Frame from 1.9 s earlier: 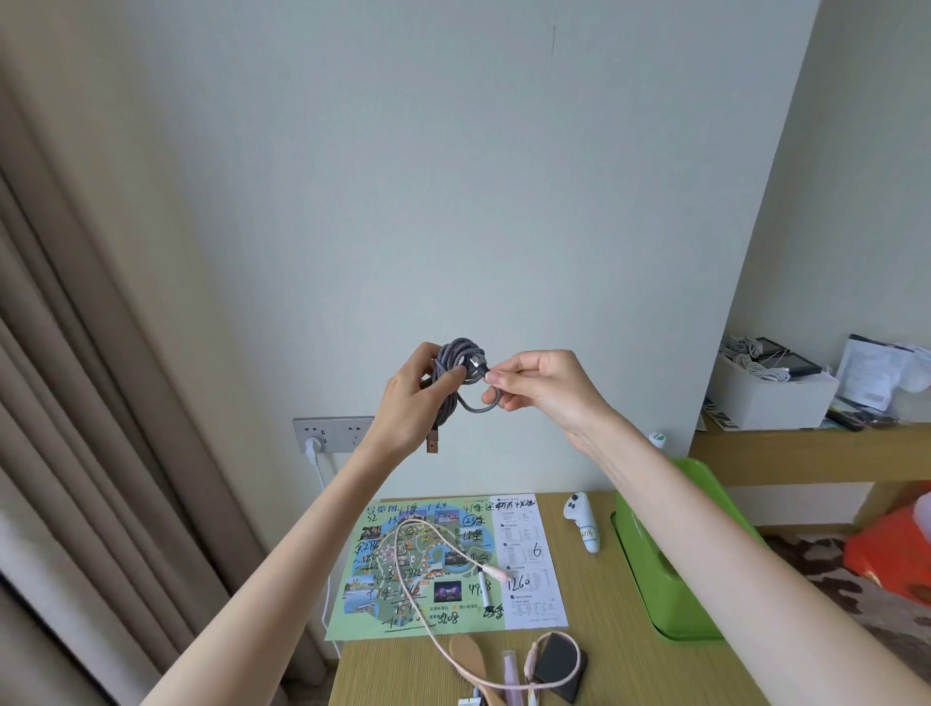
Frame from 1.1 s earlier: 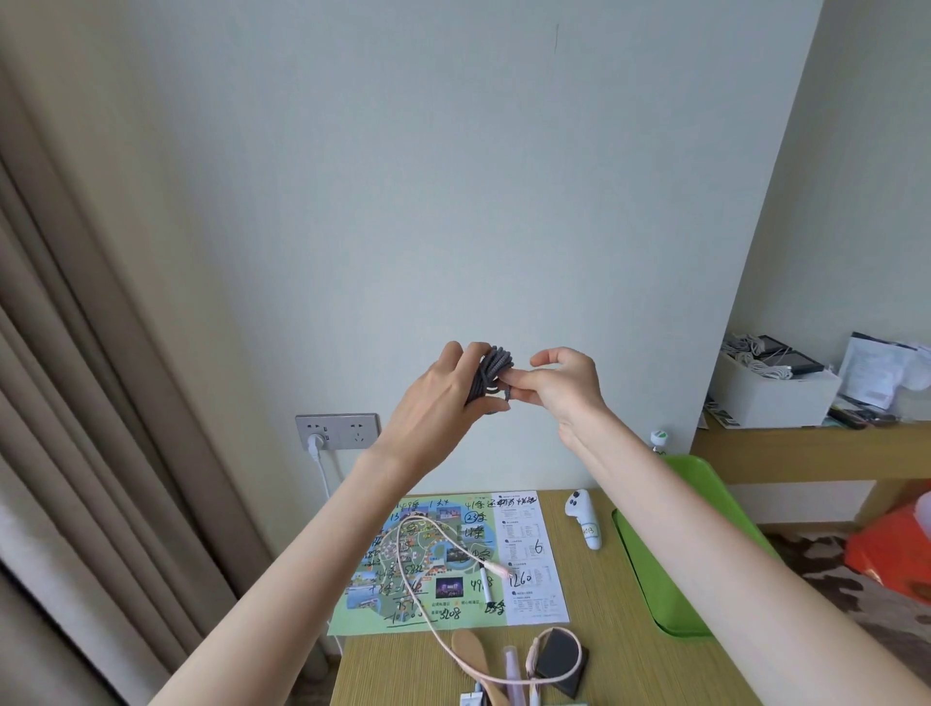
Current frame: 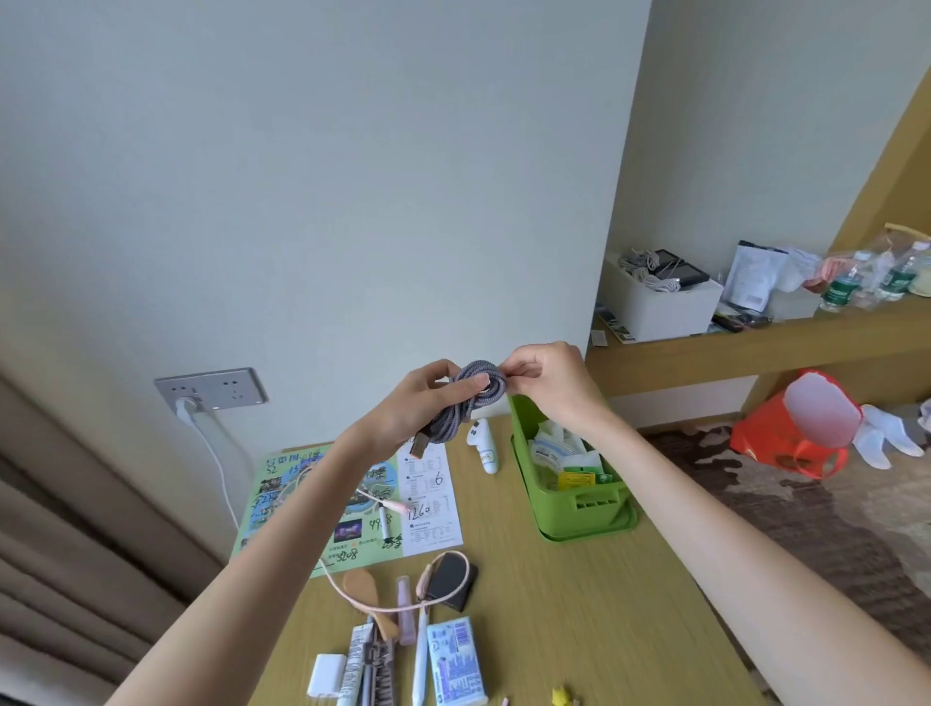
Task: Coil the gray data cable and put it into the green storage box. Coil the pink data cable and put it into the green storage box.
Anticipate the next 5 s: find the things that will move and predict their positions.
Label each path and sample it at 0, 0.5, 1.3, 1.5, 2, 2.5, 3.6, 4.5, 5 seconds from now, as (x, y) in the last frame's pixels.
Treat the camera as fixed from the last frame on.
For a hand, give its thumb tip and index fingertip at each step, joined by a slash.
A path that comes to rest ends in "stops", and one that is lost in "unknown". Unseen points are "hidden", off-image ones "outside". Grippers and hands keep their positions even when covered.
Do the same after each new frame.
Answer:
gray data cable: (468, 395) (570, 420) (568, 404) (565, 434) (555, 433) stops
pink data cable: (337, 584) (337, 584) (337, 584) (337, 584) (337, 584) (337, 584) (370, 500) (341, 627) (335, 643)
left hand: (487, 378)/(466, 396) (574, 415)/(563, 416) (566, 409)/(558, 392) (549, 430)/(558, 417) (486, 438)/(493, 435) (406, 623)/(417, 608) (365, 500)/(374, 498) (332, 633)/(322, 621) (337, 667)/(310, 683)
right hand: (506, 389)/(498, 378) (601, 395)/(599, 392) (606, 395)/(593, 393) (598, 431)/(589, 431) (550, 442)/(538, 435) (480, 581)/(461, 570) (499, 540)/(502, 550) (483, 566)/(470, 591) (440, 586)/(427, 614)

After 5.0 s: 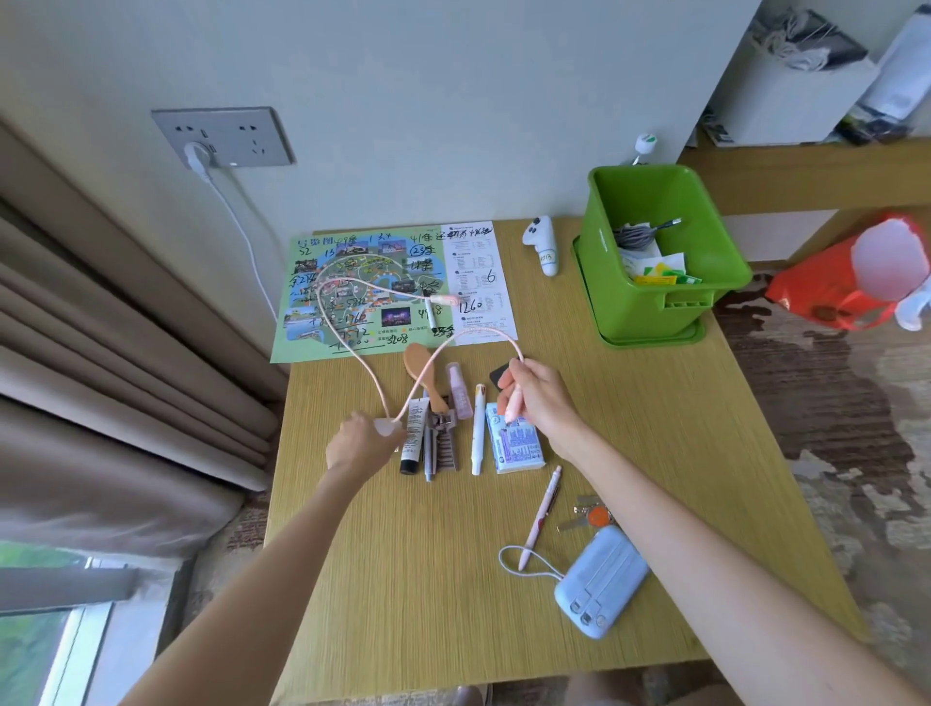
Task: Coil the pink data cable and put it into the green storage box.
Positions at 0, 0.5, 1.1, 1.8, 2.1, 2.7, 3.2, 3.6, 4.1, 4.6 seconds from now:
pink data cable: (399, 408) (376, 322) (373, 278) (374, 216) (388, 205) (353, 130) (342, 131) (370, 96) (294, 85) (264, 84)
white charger plug: (384, 428) (351, 383) (273, 196) (279, 68) (311, 45) outside outside (104, 17) (158, 8) outside
left hand: (400, 428)/(373, 439) (354, 380)/(352, 374) (289, 226)/(270, 170) (303, 98)/(290, 25) (331, 79)/(323, 3) outside outside outside outside outside
right hand: (519, 362)/(504, 386) (404, 311)/(404, 309) (299, 153)/(326, 153) (320, 28)/(359, 43) (352, 2)/(387, 27) (382, 30)/(376, 25) (301, 50)/(287, 79) outside/(263, 17) outside/(225, 50) (239, 29)/(282, 98)

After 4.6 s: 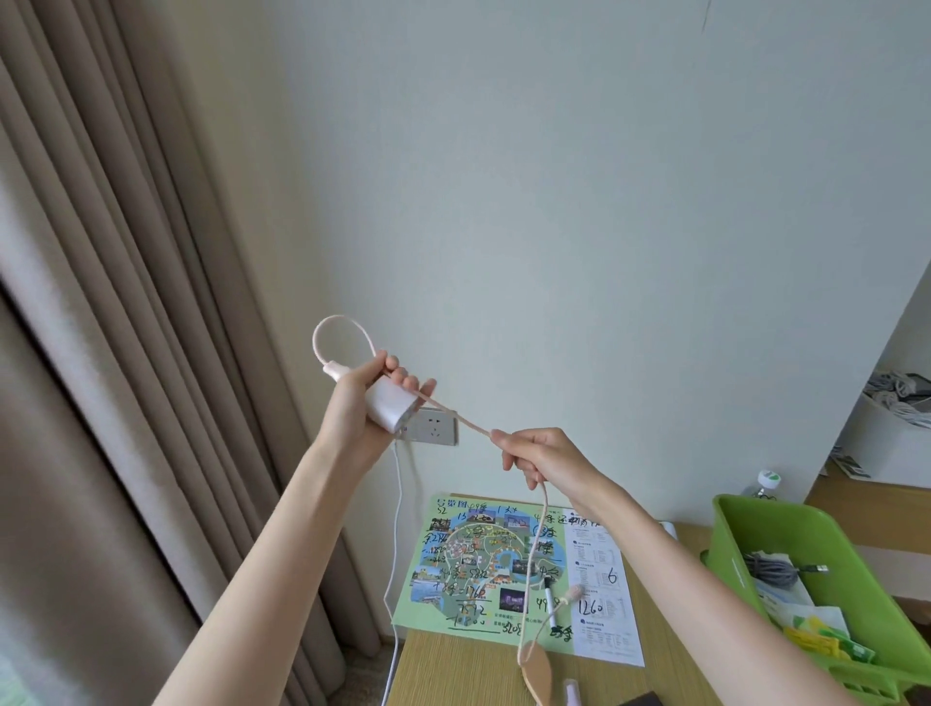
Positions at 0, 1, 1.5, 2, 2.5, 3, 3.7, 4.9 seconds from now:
pink data cable: (473, 425) (483, 428) (475, 397) (490, 383) (445, 374) (479, 383) (656, 470) (657, 424)
white charger plug: (388, 405) (438, 473) (436, 449) (472, 447) (447, 420) (474, 427) (594, 513) (619, 492)
left hand: (395, 355)/(394, 367) (490, 427)/(491, 451) (473, 389)/(492, 394) (503, 376)/(511, 390) (447, 350)/(454, 367) (485, 364)/(492, 381) (693, 483)/(663, 505) (686, 423)/(680, 443)
right hand: (491, 433)/(503, 469) (485, 397)/(494, 398) (518, 387)/(511, 417) (503, 379)/(510, 428) (533, 423)/(531, 440) (579, 427)/(601, 452) (671, 431)/(668, 433) (675, 421)/(668, 451)

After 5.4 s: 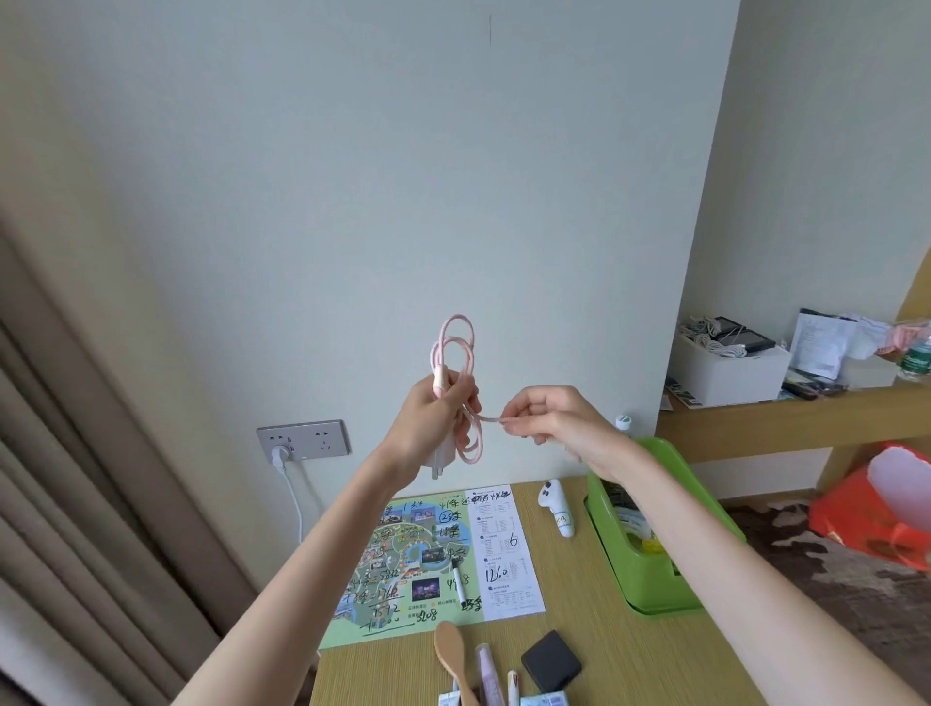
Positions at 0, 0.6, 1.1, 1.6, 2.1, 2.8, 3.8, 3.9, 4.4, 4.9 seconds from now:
pink data cable: (458, 389) (484, 433) (461, 424) (482, 454) (480, 437) (467, 403) (456, 392) (457, 392) (463, 403) (463, 406)
white charger plug: (441, 451) (436, 479) (413, 480) (421, 496) (415, 490) (405, 460) (410, 456) (410, 456) (412, 466) (415, 468)
left hand: (472, 379)/(474, 404) (499, 428)/(492, 453) (467, 423)/(466, 446) (488, 462)/(490, 482) (490, 447)/(487, 465) (491, 408)/(478, 430) (462, 380)/(458, 394) (460, 378)/(460, 389) (481, 402)/(471, 404) (482, 401)/(468, 406)
right hand: (507, 428)/(505, 424) (510, 378)/(520, 397) (504, 436)/(506, 425) (489, 431)/(498, 424) (485, 419)/(495, 412) (488, 413)/(481, 411) (483, 377)/(475, 383) (482, 376)/(477, 384) (488, 376)/(483, 369) (491, 378)/(498, 370)

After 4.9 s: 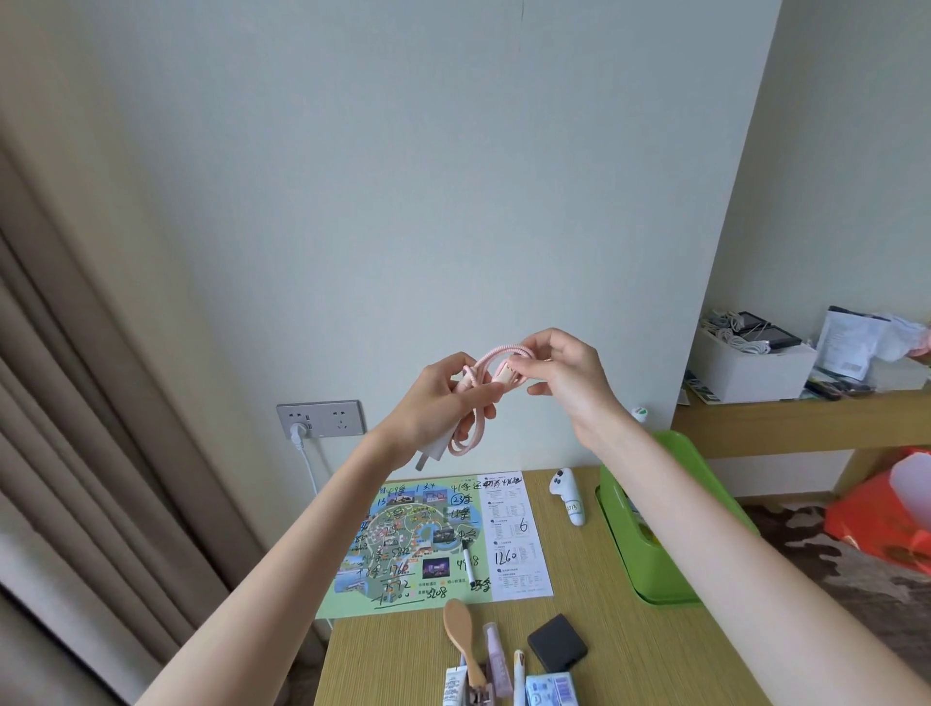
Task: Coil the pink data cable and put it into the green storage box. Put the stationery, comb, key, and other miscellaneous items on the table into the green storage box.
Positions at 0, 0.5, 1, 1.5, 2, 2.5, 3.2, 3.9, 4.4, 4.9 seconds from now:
pink data cable: (483, 387) (502, 403) (583, 461) (682, 482) (679, 443) (644, 466) (639, 486) stops
white charger plug: (435, 445) (455, 462) (538, 502) (640, 522) hidden hidden (639, 521) (639, 521) hidden hidden
blue tissue pack: (551, 690) (551, 690) (551, 690) (551, 690) (551, 690) (551, 690) (551, 690) (551, 690) (552, 698) outside
left hand: (502, 384)/(488, 388) (519, 392)/(500, 403) (602, 454)/(582, 467) (689, 500)/(677, 512) (660, 445)/(649, 447) (639, 489)/(629, 471) (638, 469)/(634, 469) outside/(549, 676) outside/(524, 652) outside
right hand: (511, 362)/(519, 353) (544, 369)/(530, 387) (606, 460)/(588, 452) (717, 449)/(702, 465) (710, 434)/(706, 429) (704, 481)/(701, 447) (712, 502)/(706, 473) outside outside outside

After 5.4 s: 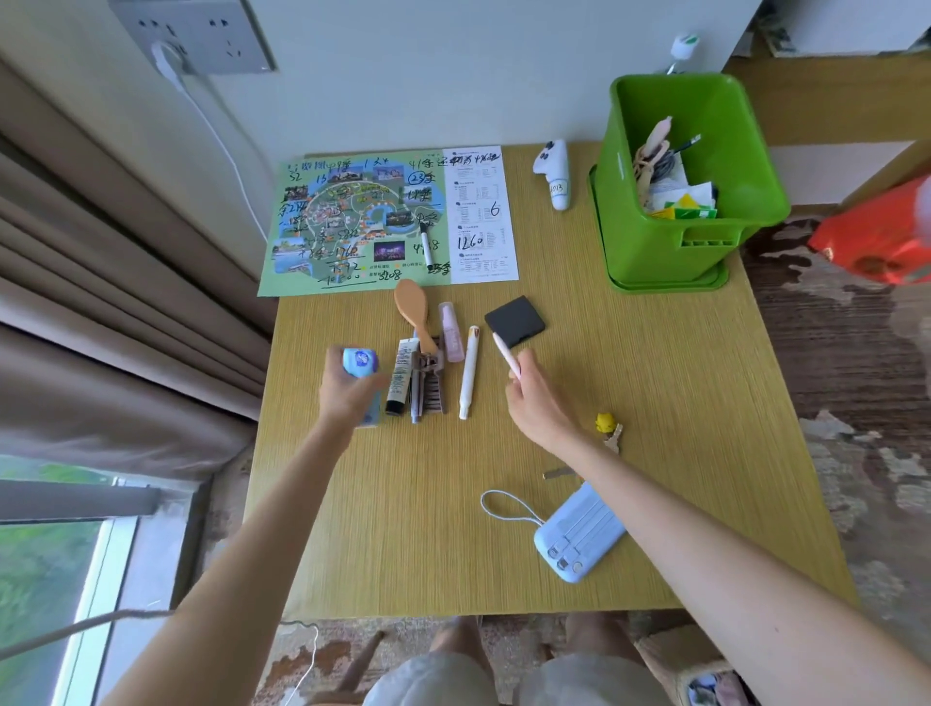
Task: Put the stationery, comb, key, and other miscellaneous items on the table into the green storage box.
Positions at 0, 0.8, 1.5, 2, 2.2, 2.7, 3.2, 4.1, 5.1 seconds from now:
blue tissue pack: (361, 381) (342, 392) (433, 241) (600, 128) (584, 138) (618, 144) (625, 140) (712, 150) (722, 133)
pink pen: (511, 361) (483, 362) (584, 225) (743, 98) (677, 119) (658, 184) (658, 184) hidden hidden
thick white pen: (468, 373) (473, 382) (573, 245) (740, 86) (677, 108) hidden hidden hidden hidden
white cream tube with black cap: (400, 377) (392, 360) (469, 223) (649, 100) (625, 112) (661, 124) hidden hidden hidden
left hand: (388, 378)/(365, 364) (393, 372)/(370, 354) (476, 205)/(460, 209) (660, 76)/(639, 86) (635, 90)/(611, 108) (680, 93)/(647, 116) (654, 71)/(615, 92) (726, 138)/(682, 138) (466, 320)/(443, 312)
right hand: (512, 379)/(514, 377) (475, 376)/(486, 375) (569, 244)/(583, 245) (740, 97)/(739, 119) (672, 121)/(667, 130) (653, 135)/(654, 129) (737, 120)/(742, 103) (764, 170)/(769, 137) (563, 330)/(544, 313)

